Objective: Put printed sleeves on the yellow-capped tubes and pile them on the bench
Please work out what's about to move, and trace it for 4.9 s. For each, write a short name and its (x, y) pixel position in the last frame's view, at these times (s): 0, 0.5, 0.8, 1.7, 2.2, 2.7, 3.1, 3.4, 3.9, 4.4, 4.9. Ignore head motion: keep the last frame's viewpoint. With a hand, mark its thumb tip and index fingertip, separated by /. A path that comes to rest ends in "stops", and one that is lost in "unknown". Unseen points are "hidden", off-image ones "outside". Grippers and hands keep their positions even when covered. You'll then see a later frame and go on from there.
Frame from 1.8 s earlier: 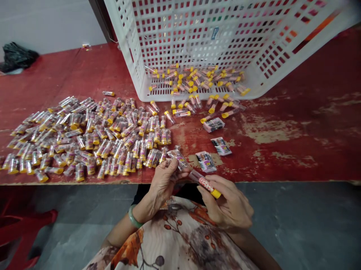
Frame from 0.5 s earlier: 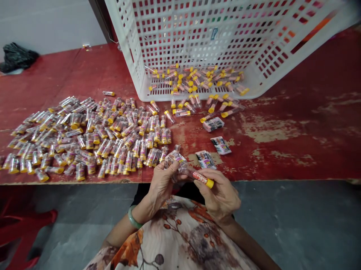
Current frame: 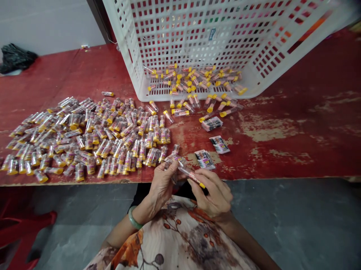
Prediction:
yellow-capped tube: (192, 177) (199, 184) (198, 184) (198, 181) (183, 185) (191, 177) (190, 175) (185, 175) (174, 170) (171, 152) (179, 151)
yellow-capped tube: (168, 116) (168, 116) (168, 116) (168, 116) (168, 116) (168, 116) (168, 116) (168, 116) (168, 116) (168, 116) (174, 133)
printed sleeve: (178, 162) (182, 165) (183, 167) (185, 171) (184, 171) (191, 173) (190, 171) (185, 172) (174, 169) (172, 151) (180, 150)
printed sleeve: hidden hidden hidden hidden hidden hidden hidden hidden hidden (152, 173) (160, 176)
left hand: (178, 161)/(178, 163) (186, 169)/(183, 167) (181, 166)/(175, 163) (180, 166)/(177, 165) (182, 173)/(180, 170) (189, 178)/(187, 175) (188, 179)/(186, 178) (185, 179)/(183, 176) (173, 176)/(172, 172) (155, 167)/(159, 168) (161, 168)/(164, 166)
right hand: (196, 182)/(196, 178) (190, 174)/(190, 173) (193, 173)/(192, 176) (193, 186)/(197, 180) (194, 194)/(192, 184) (193, 190)/(195, 186) (193, 186)/(194, 183) (193, 186)/(190, 182) (176, 184)/(174, 166) (169, 158)/(167, 142) (159, 114)/(162, 111)

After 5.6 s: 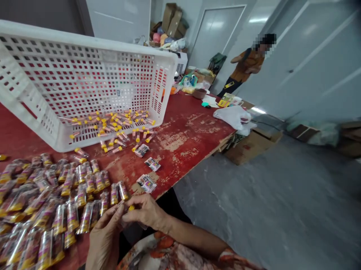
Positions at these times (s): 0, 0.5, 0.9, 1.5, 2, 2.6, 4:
yellow-capped tube: (131, 210) (153, 203) (163, 197) (148, 211) (138, 213) (138, 212) (152, 211)
printed sleeve: (122, 209) (128, 205) (130, 202) (126, 207) (116, 206) (123, 206) (128, 208)
left hand: (124, 207)/(120, 205) (126, 203)/(120, 202) (125, 197)/(127, 198) (120, 201)/(123, 205) (121, 205)/(121, 206) (117, 207)/(118, 210) (122, 206)/(126, 206)
right hand: (122, 217)/(123, 212) (150, 193)/(143, 193) (161, 205)/(161, 196) (146, 219)/(150, 209) (138, 223)/(137, 215) (146, 225)/(140, 218) (151, 208)/(151, 204)

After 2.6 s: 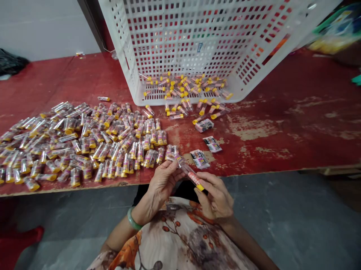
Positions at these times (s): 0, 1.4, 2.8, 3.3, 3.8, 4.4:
yellow-capped tube: (192, 175) (206, 182) (210, 192) (215, 183) (209, 184) (199, 179)
printed sleeve: (182, 164) (184, 168) (196, 171) (190, 165) stops
left hand: (178, 161)/(176, 164) (180, 162)/(181, 164) (192, 180)/(191, 168) (190, 166)/(185, 165) (187, 163)/(186, 165) (190, 169)/(189, 170)
right hand: (198, 190)/(201, 181) (209, 179)/(209, 176) (201, 176)/(200, 177) (216, 182)/(215, 180) (209, 188)/(210, 181) (193, 182)/(201, 178)

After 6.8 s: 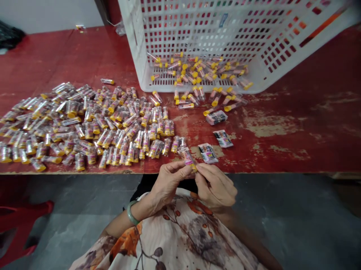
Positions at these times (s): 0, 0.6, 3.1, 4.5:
yellow-capped tube: (190, 160) (184, 149) stops
printed sleeve: (188, 158) (184, 148) stops
left hand: (195, 168)/(198, 166) (114, 156)/(111, 153) (173, 174)/(176, 167) (199, 158)/(203, 156)
right hand: (200, 173)/(198, 170) (188, 180)/(185, 182) (228, 188)/(220, 189) (210, 150)/(212, 149)

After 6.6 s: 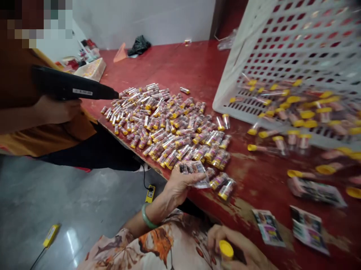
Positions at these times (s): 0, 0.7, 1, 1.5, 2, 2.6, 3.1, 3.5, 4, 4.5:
yellow-capped tube: hidden (262, 209) (268, 212) (270, 211) (253, 210) (246, 208) (233, 199) (232, 194) (235, 197) (235, 194)
stack of printed sleeves: (193, 171) (211, 178) (209, 174) (204, 172) (206, 175) (210, 176) (213, 183) (219, 187) (223, 194) (223, 195)
printed sleeve: hidden (228, 186) (231, 187) (214, 181) (223, 186) (227, 185) (232, 191) (235, 190) (240, 193) (239, 192)
left hand: (208, 175)/(201, 165) (214, 176)/(213, 174) (215, 177)/(215, 178) (219, 178)/(207, 178) (224, 179)/(210, 181) (226, 178)/(212, 181) (229, 185)/(220, 189) (237, 194)/(226, 197) (244, 202)/(231, 207) (244, 202)/(233, 211)

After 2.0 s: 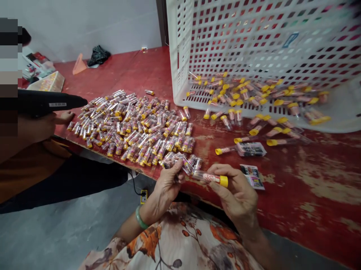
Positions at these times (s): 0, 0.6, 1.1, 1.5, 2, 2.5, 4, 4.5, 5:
yellow-capped tube: (211, 178) (207, 178) (198, 174) (197, 171) (200, 172) (200, 170) hidden hidden hidden
yellow-capped tube: (226, 150) (226, 150) (226, 150) (226, 150) (226, 150) (226, 150) (224, 149) (225, 182) (220, 181)
stack of printed sleeves: (171, 161) (175, 162) (177, 166) (181, 168) (184, 173) (185, 173) (165, 104) (188, 153) (192, 163)
printed sleeve: (187, 166) (190, 165) (193, 168) (196, 166) (200, 168) (199, 167) hidden hidden hidden
left hand: (184, 160)/(178, 166) (187, 159)/(181, 166) (189, 164)/(187, 170) (196, 169)/(192, 175) (201, 173)/(197, 181) (202, 173)/(198, 184) (179, 115)/(171, 114) (202, 156)/(196, 154) (204, 168)/(199, 164)
right hand: (213, 182)/(216, 175) (207, 184)/(213, 176) (196, 184)/(203, 174) (207, 181)/(204, 177) (210, 183)/(204, 183) (209, 183)/(204, 177) (231, 152)/(223, 152) (222, 167)/(221, 174) unknown

